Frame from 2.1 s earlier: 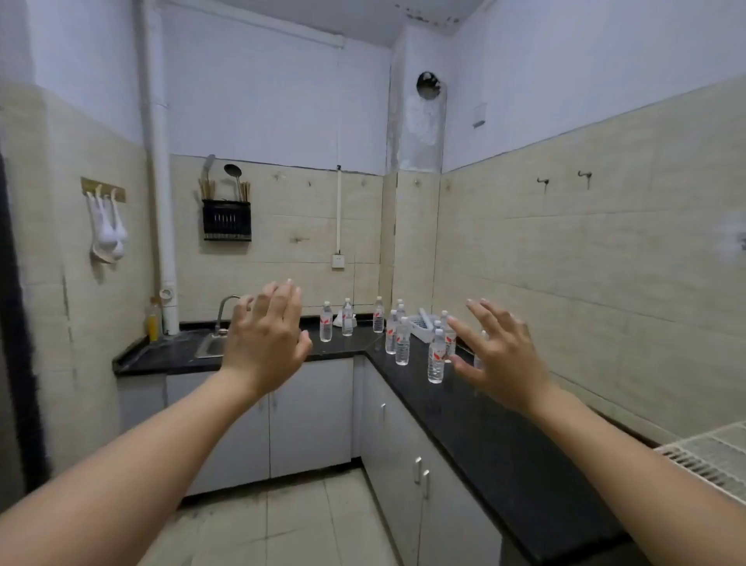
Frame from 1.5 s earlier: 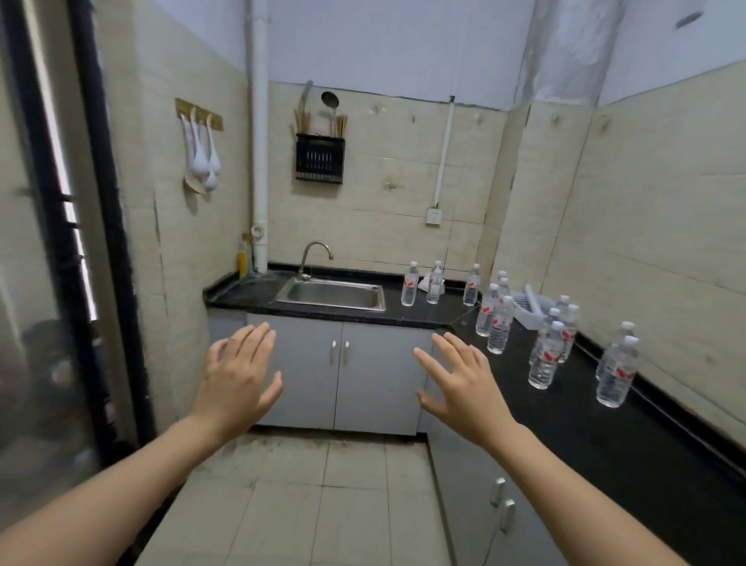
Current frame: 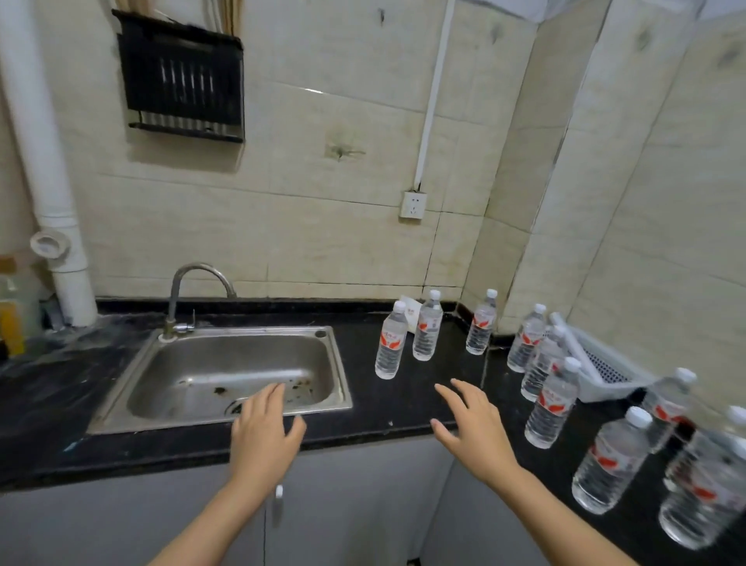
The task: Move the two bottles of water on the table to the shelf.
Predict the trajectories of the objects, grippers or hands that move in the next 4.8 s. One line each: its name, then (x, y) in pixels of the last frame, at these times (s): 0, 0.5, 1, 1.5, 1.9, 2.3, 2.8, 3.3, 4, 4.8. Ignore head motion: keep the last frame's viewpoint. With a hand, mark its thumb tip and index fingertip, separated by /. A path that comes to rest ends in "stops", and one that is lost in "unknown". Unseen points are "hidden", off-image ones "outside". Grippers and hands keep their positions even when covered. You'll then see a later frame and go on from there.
clear water bottle with red label: (392, 342) (392, 342) (392, 342) (391, 340) (390, 337) (391, 334) (390, 336) (439, 336) outside hidden
clear water bottle with red label: (428, 327) (428, 327) (428, 327) (427, 322) (430, 321) (432, 328) (463, 355) (508, 380) hidden hidden
left hand: (298, 409)/(280, 375) (345, 358)/(337, 339) (399, 354)/(374, 324) (404, 348)/(383, 324) (400, 345)/(388, 323) (402, 339)/(388, 323) (403, 336)/(388, 327) (445, 344)/(446, 325) outside unknown
right hand: (432, 413)/(436, 374) (446, 387)/(457, 365) (436, 351)/(444, 338) (415, 329)/(437, 319) (416, 319)/(444, 314) (421, 324)/(441, 317) (449, 345)/(472, 340) (480, 366)/(518, 360) unknown

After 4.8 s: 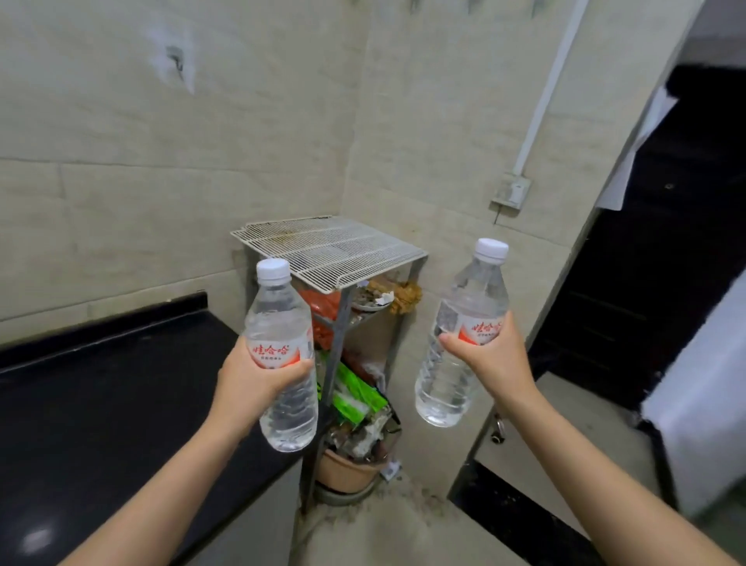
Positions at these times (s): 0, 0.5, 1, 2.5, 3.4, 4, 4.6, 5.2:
clear water bottle with red label: (281, 356) (407, 302) (406, 214) (326, 184) (345, 183) (348, 184) hidden hidden
clear water bottle with red label: (463, 334) (496, 311) (477, 236) (351, 189) (355, 188) (364, 184) hidden hidden
left hand: (315, 367)/(289, 329) (421, 316)/(409, 294) (408, 223)/(396, 210) (328, 193)/(313, 184) (353, 188)/(327, 185) (326, 202)/(305, 191) (323, 297)/(295, 297) unknown
right hand: (434, 339)/(471, 306) (478, 314)/(499, 298) (461, 244)/(473, 227) (341, 194)/(347, 187) (355, 198)/(360, 195) (349, 203)/(348, 196) (323, 273)/(297, 265) outside

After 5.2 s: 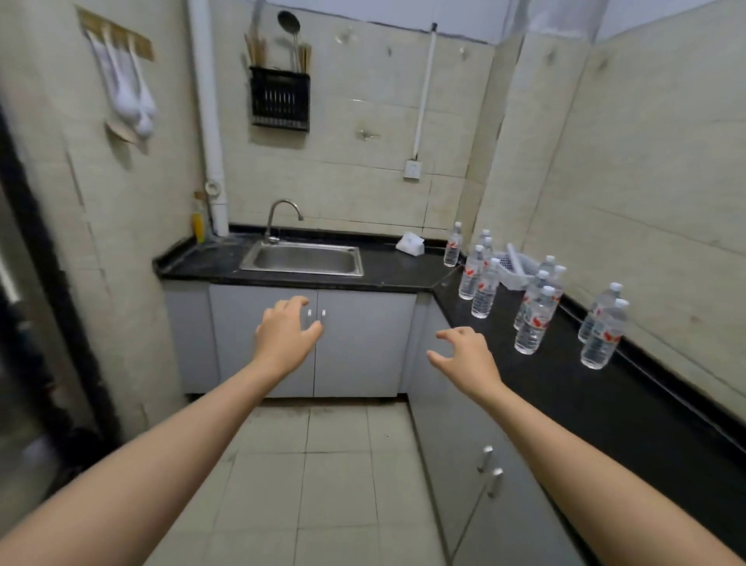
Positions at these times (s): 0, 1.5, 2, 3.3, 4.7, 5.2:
clear water bottle with red label: (452, 245) (452, 245) (452, 245) (453, 245) (395, 230) (418, 220)
clear water bottle with red label: (484, 247) (484, 247) (484, 247) (478, 250) (436, 236) (450, 222)
left hand: (315, 321)/(304, 301) (376, 218)/(376, 213) (402, 230)/(402, 226) (458, 245)/(453, 238) (403, 227)/(400, 224) (423, 221)/(428, 213)
right hand: (428, 350)/(436, 333) (411, 233)/(420, 233) (426, 240)/(435, 239) (470, 246)/(489, 248) (427, 231)/(444, 229) (441, 221)/(456, 210)

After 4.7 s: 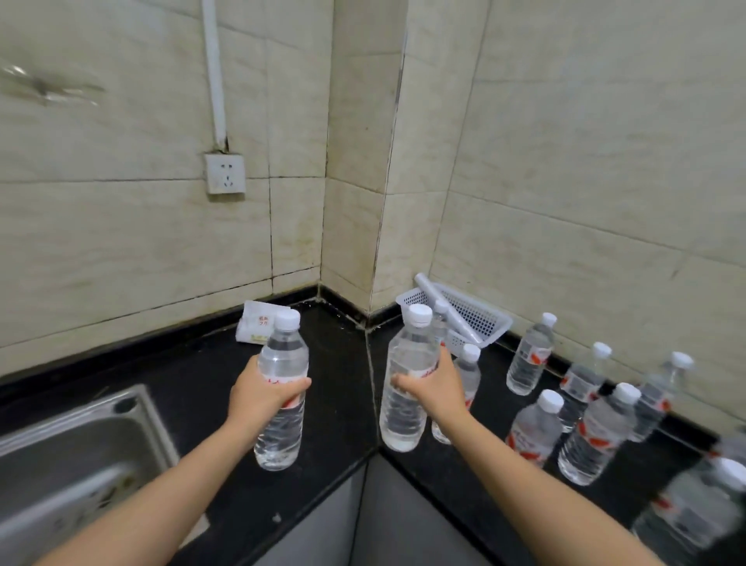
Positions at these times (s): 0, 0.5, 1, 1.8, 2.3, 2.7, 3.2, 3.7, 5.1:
clear water bottle with red label: (281, 390) (393, 396) outside hidden hidden hidden hidden hidden hidden
clear water bottle with red label: (409, 378) (600, 449) hidden hidden hidden hidden hidden hidden hidden
left hand: (313, 384)/(288, 362) (429, 408)/(418, 363) outside unknown
right hand: (388, 378)/(416, 347) (564, 449)/(622, 407) unknown

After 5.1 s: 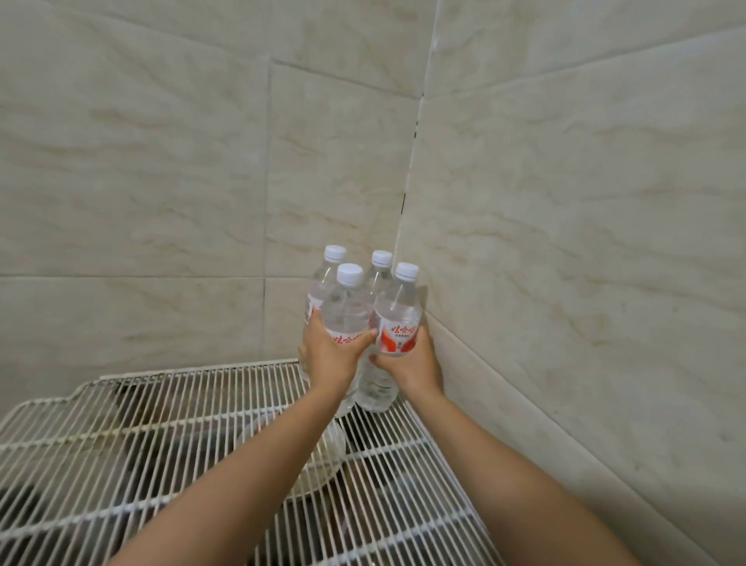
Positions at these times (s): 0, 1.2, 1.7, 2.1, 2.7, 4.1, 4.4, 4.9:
left hand: (384, 324)/(335, 308) (136, 460)/(88, 407) unknown
right hand: (366, 357)/(398, 322) (253, 458)/(255, 462) unknown

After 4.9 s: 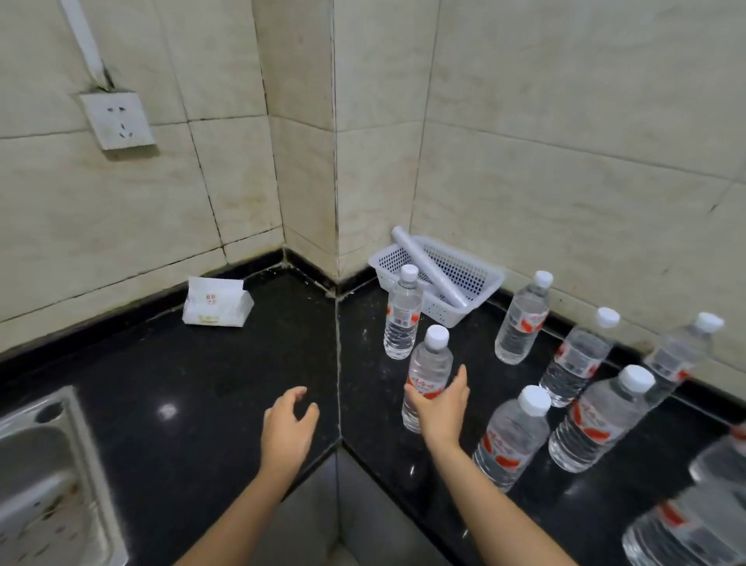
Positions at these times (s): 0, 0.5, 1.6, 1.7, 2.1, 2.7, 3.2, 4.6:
clear water bottle with red label: (402, 313) (402, 313) (349, 370) (325, 388) (246, 405) outside hidden hidden
clear water bottle with red label: (427, 378) (439, 377) (429, 401) (421, 412) (398, 393) outside hidden hidden
left hand: (311, 404)/(304, 388) (401, 339)/(373, 309) (361, 383)/(358, 346) (336, 405)/(335, 364) (237, 450)/(266, 370) outside/(271, 535) unknown
right hand: (404, 388)/(462, 366) (414, 355)/(449, 340) (403, 383)/(436, 364) (393, 399)/(425, 377) (348, 413)/(391, 362) outside unknown

